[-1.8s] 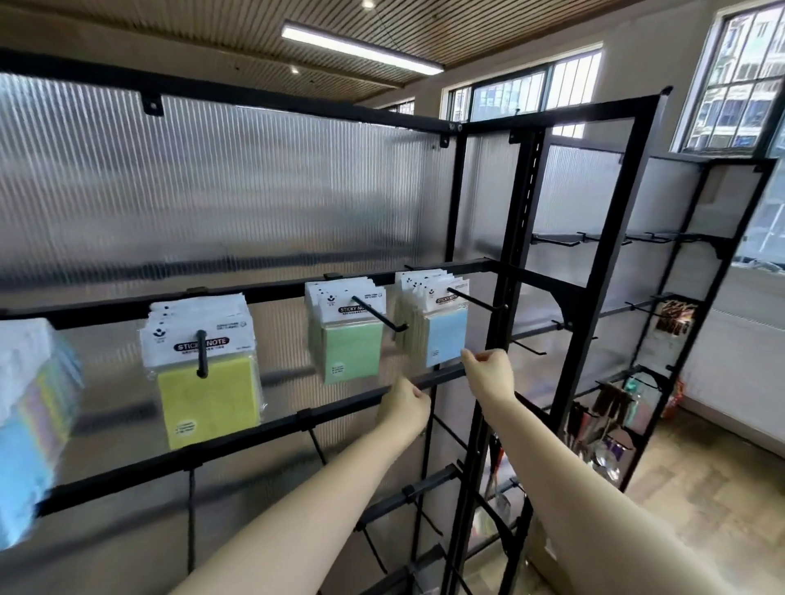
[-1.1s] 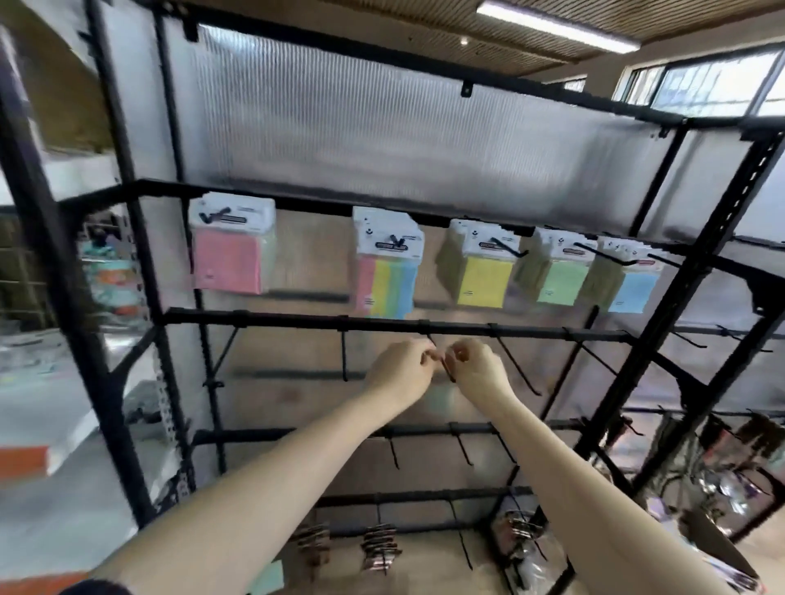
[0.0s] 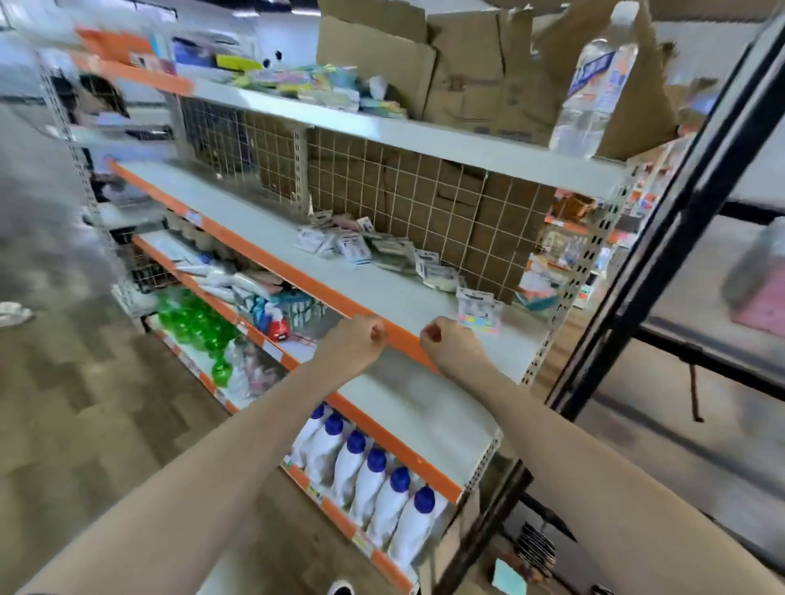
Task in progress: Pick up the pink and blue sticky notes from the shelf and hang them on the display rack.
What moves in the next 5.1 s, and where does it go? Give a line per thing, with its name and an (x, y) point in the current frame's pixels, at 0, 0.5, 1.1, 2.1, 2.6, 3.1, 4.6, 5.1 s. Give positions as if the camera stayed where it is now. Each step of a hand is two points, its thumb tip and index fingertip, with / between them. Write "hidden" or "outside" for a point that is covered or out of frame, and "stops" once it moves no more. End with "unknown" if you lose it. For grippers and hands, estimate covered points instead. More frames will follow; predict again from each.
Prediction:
pink sticky note pack: (314, 240) (314, 240) (314, 240) (312, 236) (309, 242) (325, 247) (665, 429) outside
blue sticky note pack: (355, 249) (355, 249) (355, 249) (348, 253) (358, 244) (359, 254) (750, 565) outside
left hand: (378, 333)/(386, 339) (315, 272)/(324, 278) (294, 249)/(304, 241) (300, 248)/(301, 244) (311, 237)/(310, 243) (336, 236)/(340, 234) (725, 429)/(754, 457) outside
right hand: (424, 336)/(423, 339) (359, 269)/(360, 274) (332, 252)/(342, 249) (339, 260)/(346, 254) (345, 242)/(358, 246) (347, 253)/(361, 263) outside outside

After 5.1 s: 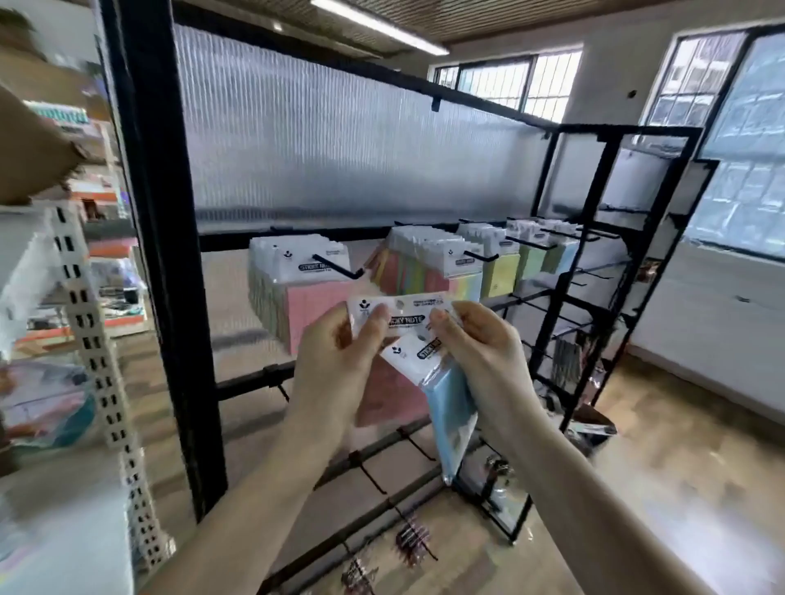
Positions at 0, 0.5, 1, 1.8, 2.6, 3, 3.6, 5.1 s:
pink sticky note pack: (388, 374) (343, 322) (321, 309) (314, 312) stops
blue sticky note pack: (442, 395) (393, 345) (369, 332) (426, 320) (645, 291) (656, 275) (624, 254) (572, 252)
left hand: (391, 304)/(404, 316) (354, 259)/(362, 275) (318, 268)/(279, 266) (406, 315)/(407, 310) (640, 266)/(640, 272) (648, 249)/(646, 265) (616, 230)/(611, 244) (563, 265)/(552, 274)
right hand: (429, 314)/(424, 324) (381, 271)/(386, 294) (346, 272)/(364, 275) (451, 273)/(442, 292) (647, 266)/(649, 271) (652, 252)/(660, 257) (622, 231)/(622, 234) (573, 260)/(570, 270)

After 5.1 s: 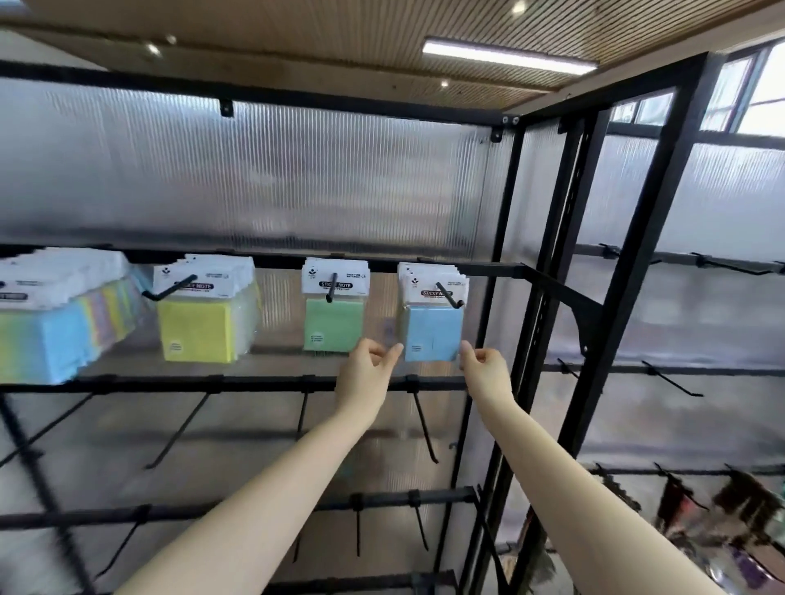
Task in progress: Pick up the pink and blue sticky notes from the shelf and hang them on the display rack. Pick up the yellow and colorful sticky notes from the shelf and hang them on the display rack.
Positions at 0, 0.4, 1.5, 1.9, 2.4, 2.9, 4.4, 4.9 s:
left hand: (399, 342)/(387, 353) (277, 421)/(277, 420) outside outside outside outside outside outside
right hand: (463, 338)/(462, 355) (353, 392)/(352, 406) outside outside outside outside outside outside

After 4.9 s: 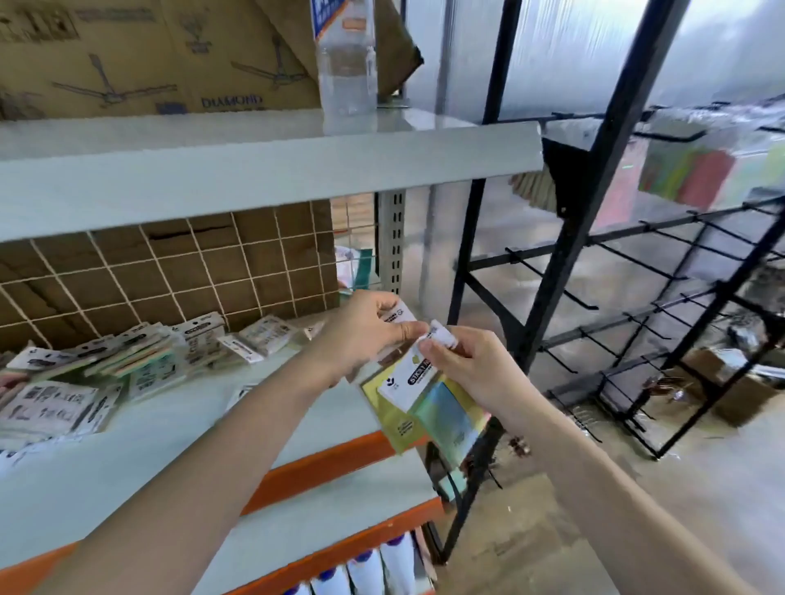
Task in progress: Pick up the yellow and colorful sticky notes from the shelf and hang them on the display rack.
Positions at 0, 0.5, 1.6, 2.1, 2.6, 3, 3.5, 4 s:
yellow sticky note pack: (392, 399) (689, 386) outside outside (781, 153) (771, 154) (783, 156) (783, 156)
multicolor striped sticky note pack: (439, 405) (758, 423) outside outside outside outside outside outside
left hand: (428, 323)/(406, 331) (725, 315)/(717, 324) outside outside outside outside/(774, 121) outside outside
right hand: (417, 340)/(428, 364) (773, 345)/(754, 375) outside outside outside outside outside outside

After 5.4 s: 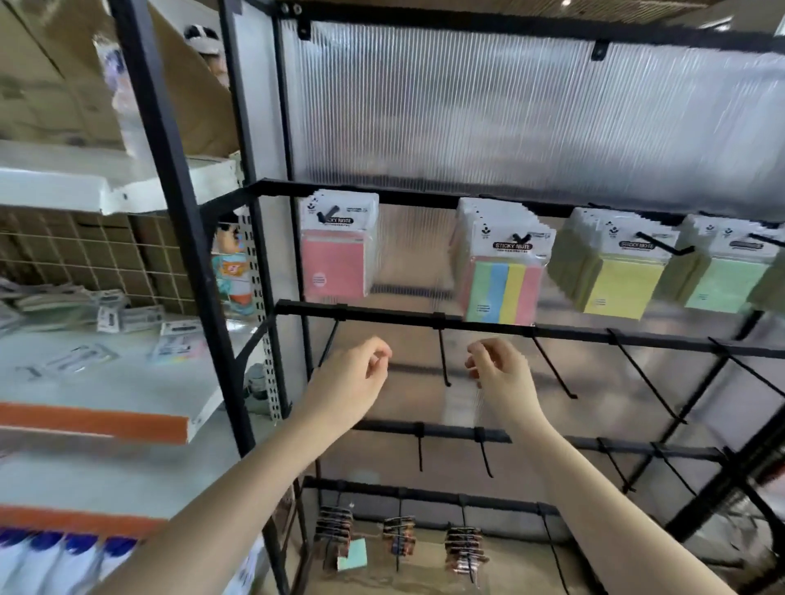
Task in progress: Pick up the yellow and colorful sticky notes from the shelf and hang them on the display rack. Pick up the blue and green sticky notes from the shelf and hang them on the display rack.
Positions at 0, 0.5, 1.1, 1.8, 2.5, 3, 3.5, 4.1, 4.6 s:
green sticky note pack: hidden hidden hidden (89, 317) (89, 317) (96, 326) (83, 336) (105, 336) (112, 371)
left hand: (384, 355)/(391, 353) (145, 457)/(151, 445) outside outside outside outside outside outside outside
right hand: (474, 345)/(468, 353) (211, 424)/(221, 426) (18, 405)/(29, 411) (23, 350)/(20, 352) (10, 300)/(22, 288) (25, 331)/(40, 310) (2, 335)/(17, 318) (30, 309)/(41, 319) (2, 376)/(15, 355)

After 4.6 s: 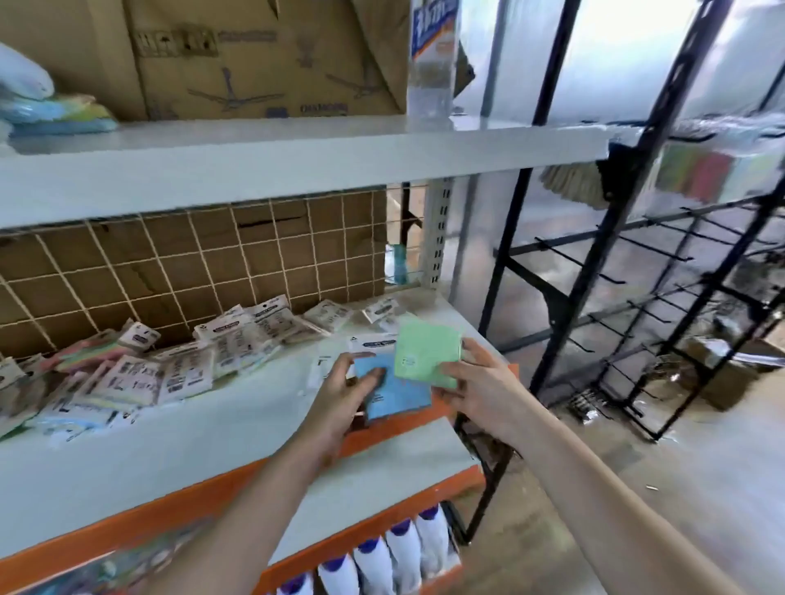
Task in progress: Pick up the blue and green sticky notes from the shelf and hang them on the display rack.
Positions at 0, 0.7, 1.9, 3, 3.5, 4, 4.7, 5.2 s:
blue sticky note pack: (390, 380) (718, 384) outside outside outside outside outside outside
green sticky note pack: (426, 351) (767, 403) outside outside outside outside stops
left hand: (380, 369)/(376, 362) (755, 378)/(737, 352) outside outside outside outside outside outside
right hand: (438, 368)/(436, 344) outside outside outside outside outside outside outside

